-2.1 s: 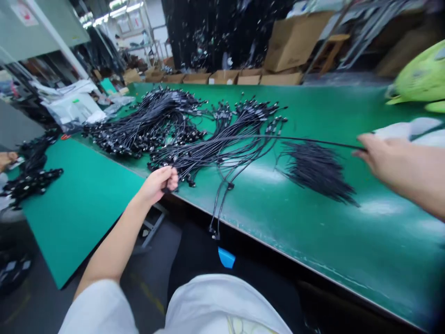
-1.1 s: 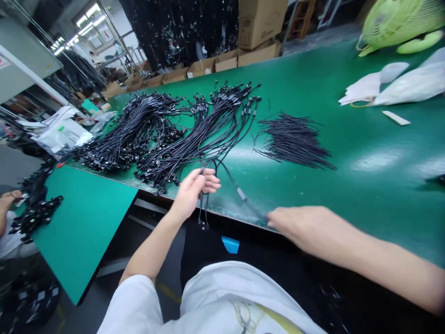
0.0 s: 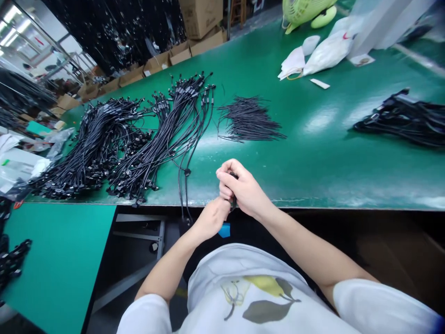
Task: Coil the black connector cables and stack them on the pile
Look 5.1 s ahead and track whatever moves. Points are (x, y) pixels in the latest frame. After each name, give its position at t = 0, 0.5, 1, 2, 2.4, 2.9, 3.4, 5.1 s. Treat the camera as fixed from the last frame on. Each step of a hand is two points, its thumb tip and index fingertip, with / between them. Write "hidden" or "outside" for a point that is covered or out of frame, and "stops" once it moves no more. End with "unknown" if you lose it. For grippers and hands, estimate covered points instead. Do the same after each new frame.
black connector cable: (232, 193) (242, 198) (209, 173) (226, 213) (226, 195) (226, 177) (219, 174) (217, 181)
black twist tie: hidden hidden hidden hidden hidden hidden (263, 99) (211, 181)
left hand: (230, 200)/(229, 215) (242, 198)/(246, 208) (214, 172)/(219, 178) (231, 203)/(233, 216) (235, 204)/(230, 216) (223, 183)/(227, 192) (217, 176)/(221, 185) (202, 173)/(221, 179)
right hand: (218, 174)/(225, 174) (223, 167)/(223, 172) (230, 203)/(226, 192) (234, 206)/(237, 207) (245, 205)/(243, 207) (248, 124)/(245, 129) (265, 97)/(264, 101) (216, 178)/(227, 187)

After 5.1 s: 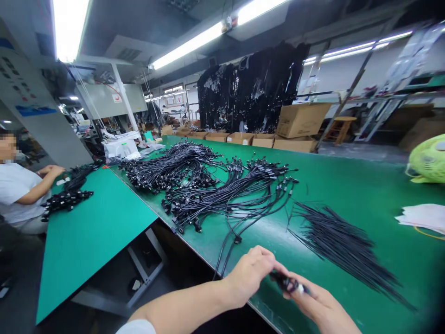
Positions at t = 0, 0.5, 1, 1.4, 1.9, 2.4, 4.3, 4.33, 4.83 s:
black connector cable: (284, 279) (282, 290) (303, 287) (295, 280) (331, 301) (352, 309) outside stops
black connector cable: (247, 227) (247, 227) (247, 227) (247, 227) (247, 227) (247, 227) (261, 272) (254, 262) (247, 198)
black twist tie: (275, 273) (277, 289) (284, 290) (278, 300) (311, 311) (320, 315) hidden hidden hidden
left hand: (274, 257)/(293, 282) (267, 257)/(280, 294) (289, 302)/(290, 280) (277, 269)/(283, 273) (299, 285)/(293, 265) (297, 286)/(302, 284) outside outside (168, 231)/(173, 239)
right hand: (284, 275)/(289, 296) (279, 293)/(289, 324) (289, 293)/(289, 309) (286, 307)/(289, 327) (304, 308)/(295, 291) (308, 317)/(294, 294) (258, 255)/(254, 247) (261, 242)/(258, 239) unknown

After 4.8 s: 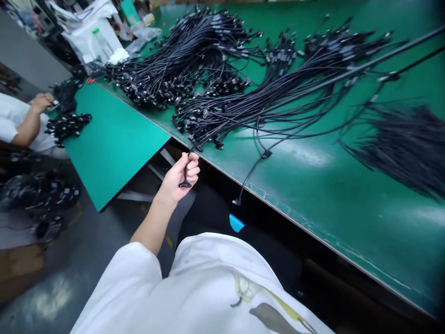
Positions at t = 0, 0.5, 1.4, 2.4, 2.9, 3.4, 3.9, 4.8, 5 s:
black connector cable: (320, 87) (276, 190) (289, 191) (277, 204) (290, 224) (301, 215) (315, 231) (309, 230) (319, 211)
left hand: (187, 149)/(194, 157) (264, 186)/(272, 187) (300, 201)/(300, 208) (295, 211)/(290, 217) (310, 245)/(310, 248) (312, 215)/(311, 230) (333, 233)/(327, 244) (307, 228)/(298, 237) (319, 212)/(309, 222)

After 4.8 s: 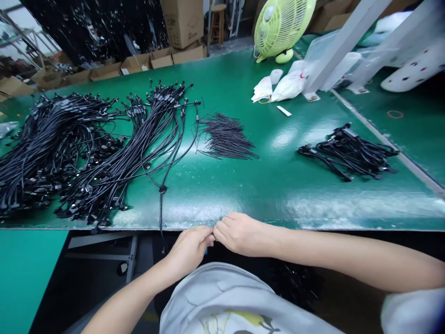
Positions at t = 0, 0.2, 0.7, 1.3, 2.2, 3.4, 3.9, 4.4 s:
black connector cable: (212, 238) (208, 218) (200, 209) (205, 212) (216, 212) (201, 208) (196, 222) (206, 219)
black twist tie: hidden hidden (257, 153) (205, 211) hidden (201, 208) (197, 220) (207, 216)
left hand: (211, 237)/(211, 249) (204, 223)/(208, 232) (201, 214)/(204, 220) (208, 218)/(214, 208) unknown
right hand: (217, 237)/(225, 239) (230, 182)/(229, 187) (260, 153)/(261, 153) (217, 214)/(211, 217) (205, 233)/(210, 230) (205, 204)/(209, 214) (210, 220)/(208, 227) (213, 216)/(215, 221)

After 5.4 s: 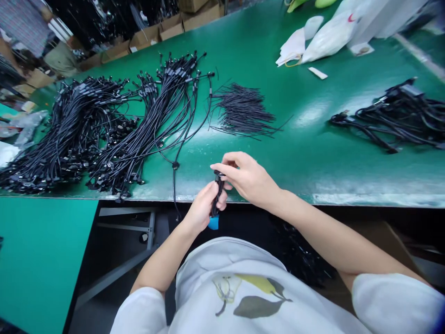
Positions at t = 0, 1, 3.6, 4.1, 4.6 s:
black connector cable: (217, 192) (220, 184) (334, 149) stops
black connector cable: (193, 135) (193, 135) (193, 135) (193, 135) (179, 144)
left hand: (218, 181)/(225, 189) (222, 191)/(227, 195) unknown
right hand: (224, 175)/(211, 170) (228, 172)/(223, 155) unknown

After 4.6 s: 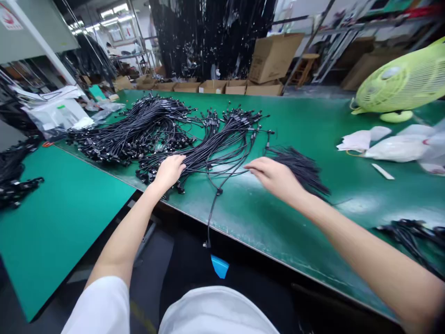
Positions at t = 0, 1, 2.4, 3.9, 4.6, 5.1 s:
black connector cable: (229, 174) (245, 195) (239, 192) (244, 249) (253, 255) (246, 257)
left hand: (184, 168)/(186, 165) (238, 209)/(241, 210) (190, 192)/(199, 193) (266, 277)/(257, 279) (275, 252)/(274, 267) (266, 254)/(261, 266)
right hand: (239, 175)/(237, 170) (267, 215)/(272, 217) (373, 213)/(360, 221) (272, 229)/(259, 226) (278, 209)/(270, 220) (276, 257)/(267, 251)

